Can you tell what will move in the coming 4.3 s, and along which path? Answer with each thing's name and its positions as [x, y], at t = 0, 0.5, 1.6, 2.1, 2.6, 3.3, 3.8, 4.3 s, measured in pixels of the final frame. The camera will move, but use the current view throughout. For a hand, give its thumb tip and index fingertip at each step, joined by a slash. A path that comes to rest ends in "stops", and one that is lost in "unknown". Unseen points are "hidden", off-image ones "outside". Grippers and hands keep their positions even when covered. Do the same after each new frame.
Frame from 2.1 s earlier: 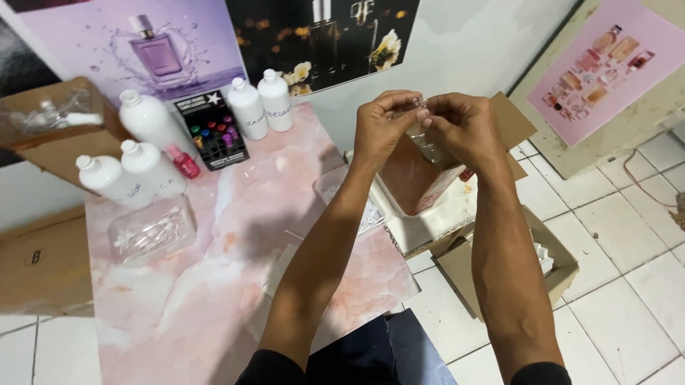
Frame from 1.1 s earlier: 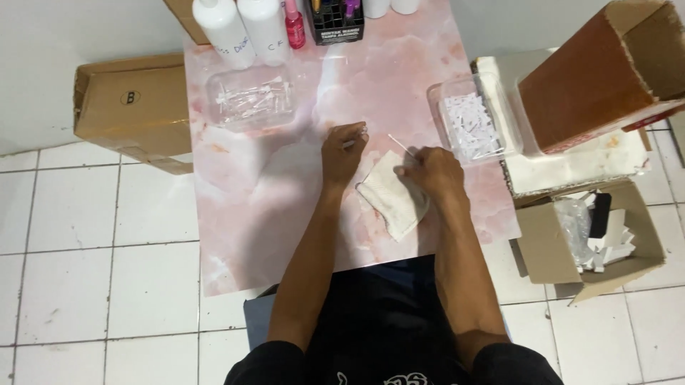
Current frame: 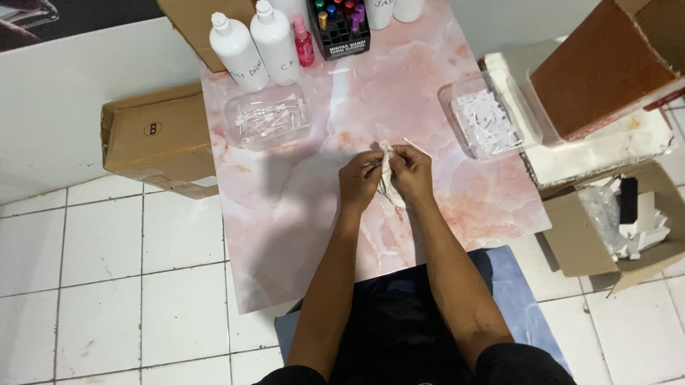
white cloth: [390, 178] [386, 182] [378, 181] [376, 178] [377, 173] [383, 168] [382, 167] [375, 158]
left hand: [380, 167]/[382, 153] [377, 162]/[375, 152] [376, 161]/[373, 148] [374, 164]/[370, 152] [375, 161]/[373, 146] [381, 162]/[376, 153] [384, 163]/[380, 152] [372, 159]/[366, 140]
right hand: [387, 153]/[386, 150] [387, 156]/[386, 151] [378, 154]/[381, 147] [376, 156]/[382, 149] [388, 147]/[384, 145] [389, 147]/[387, 144] [388, 147]/[385, 143] [365, 167]/[375, 145]

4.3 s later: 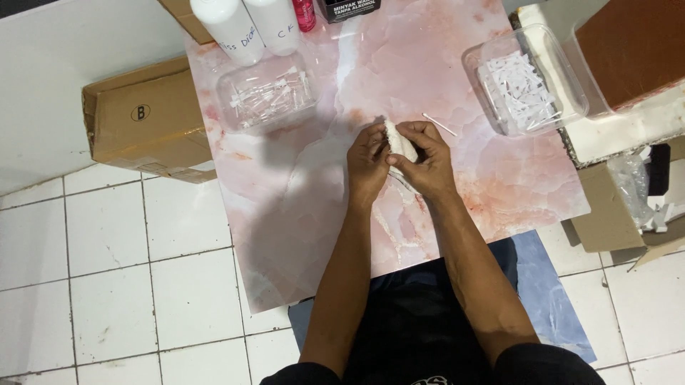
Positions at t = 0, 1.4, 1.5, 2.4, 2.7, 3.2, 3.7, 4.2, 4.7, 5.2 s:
white cloth: [400, 151] [405, 150] [406, 152] [405, 148] [408, 146] [408, 148] [407, 148] [406, 148] [413, 146] [408, 149]
left hand: [390, 145]/[384, 123] [400, 139]/[398, 124] [401, 142]/[401, 122] [401, 146]/[390, 130] [399, 147]/[394, 127] [399, 155]/[404, 138] [395, 146]/[393, 136] [401, 151]/[402, 138] [399, 147]/[400, 142] [393, 140]/[395, 138]
right hand: [384, 156]/[395, 129] [410, 148]/[413, 139] [411, 148]/[414, 143] [403, 154]/[408, 144] [409, 154]/[410, 150] [409, 149]/[410, 142] [402, 154]/[410, 148] [404, 149]/[407, 134] [409, 145]/[418, 147] [401, 158]/[410, 144]

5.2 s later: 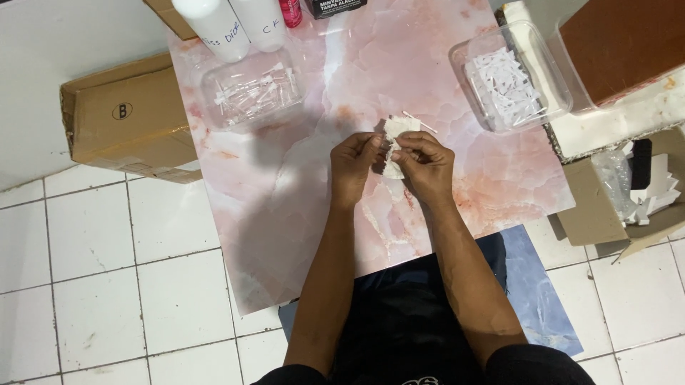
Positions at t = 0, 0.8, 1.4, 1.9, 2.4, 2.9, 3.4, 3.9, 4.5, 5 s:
left hand: [381, 136]/[382, 133] [395, 154]/[393, 133] [393, 157]/[393, 136] [391, 146]/[387, 132] [390, 146]/[389, 133] [374, 134]/[380, 129] [385, 143]/[388, 132] [385, 148]/[393, 130] [393, 149]/[390, 130] [384, 140]/[387, 146]
right hand: [388, 154]/[397, 140] [401, 142]/[403, 141] [400, 140]/[401, 138] [401, 140]/[405, 140] [407, 138]/[408, 140] [389, 152]/[393, 140] [397, 144]/[397, 146] [392, 148]/[399, 145] [406, 141]/[405, 134] [393, 150]/[400, 139]

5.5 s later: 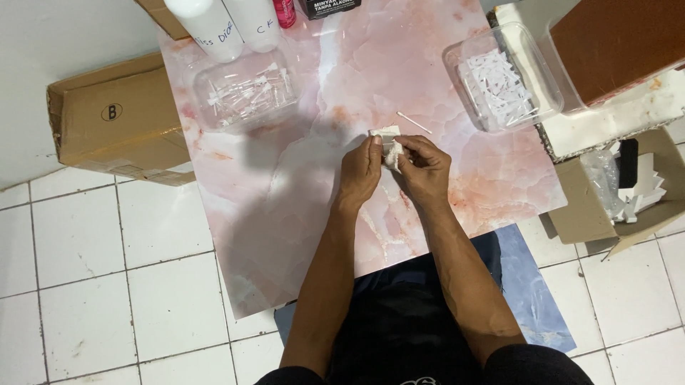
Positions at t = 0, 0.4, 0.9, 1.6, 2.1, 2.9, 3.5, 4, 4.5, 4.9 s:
white cloth: [391, 148] [390, 147] [433, 143] [388, 165] [394, 170] [389, 172] [390, 172] [392, 177] [398, 167] [405, 160]
left hand: [377, 137]/[380, 156] [368, 133]/[377, 159] [369, 134]/[380, 155] [369, 132]/[381, 155] [372, 133]/[382, 153] [380, 136]/[382, 162] [375, 135]/[376, 164] [387, 136]/[390, 153] [400, 150]/[399, 133] [397, 148]/[389, 131]
right hand: [392, 153]/[395, 139] [394, 148]/[397, 144] [442, 125]/[449, 129] [396, 145]/[398, 136] [400, 140]/[399, 145] [388, 156]/[388, 141] [398, 157]/[399, 148] [388, 157]/[395, 141] [397, 150]/[403, 146] [420, 138]/[433, 136]

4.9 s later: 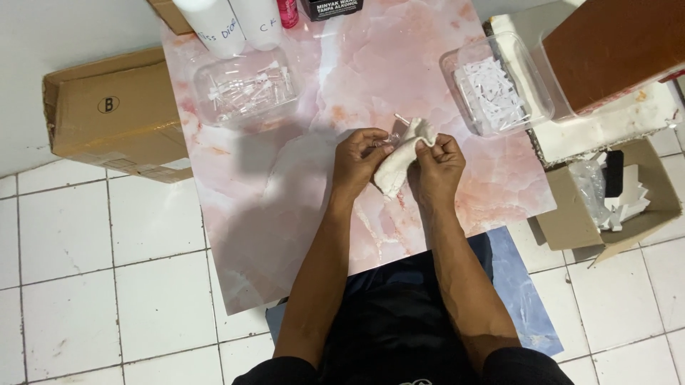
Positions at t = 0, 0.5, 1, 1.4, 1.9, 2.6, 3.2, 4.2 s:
white cloth: [401, 159] [391, 165] [391, 170] [397, 171] [396, 169] [394, 170] stops
left hand: [393, 147]/[386, 131] [391, 151]/[390, 136] [388, 145]/[391, 146] [396, 152]/[397, 142] [396, 155]/[392, 141] [394, 154]/[395, 136] stops
right hand: [416, 138]/[428, 137] [398, 148]/[397, 143] [396, 153]/[398, 147] [410, 145]/[407, 142] [407, 147]/[407, 138] [401, 149]/[402, 142] [402, 150]/[402, 142] [396, 153]/[399, 146]

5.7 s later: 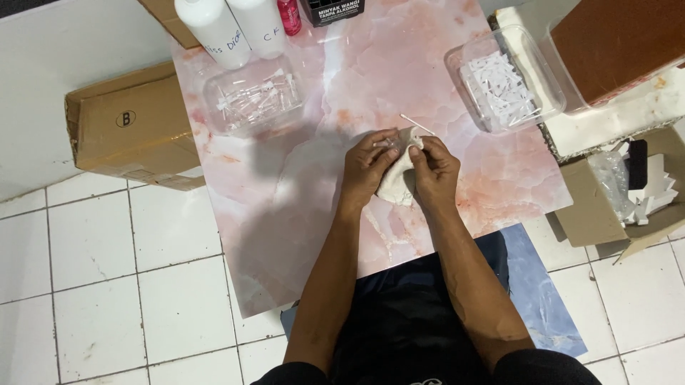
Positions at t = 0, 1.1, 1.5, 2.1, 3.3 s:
small clear glass bottle: [387, 142] [395, 147] hidden hidden [374, 138]
white cotton swab: [417, 124] [417, 124] [417, 124] [417, 124] [398, 138]
left hand: [396, 147]/[394, 128] [400, 151]/[394, 140] [398, 148]/[400, 140] [398, 145]/[397, 139] [377, 140]/[374, 124]
right hand: [412, 144]/[410, 142] [401, 154]/[425, 137] [404, 149]/[409, 144] [401, 155]/[403, 143] [412, 137]/[412, 142]

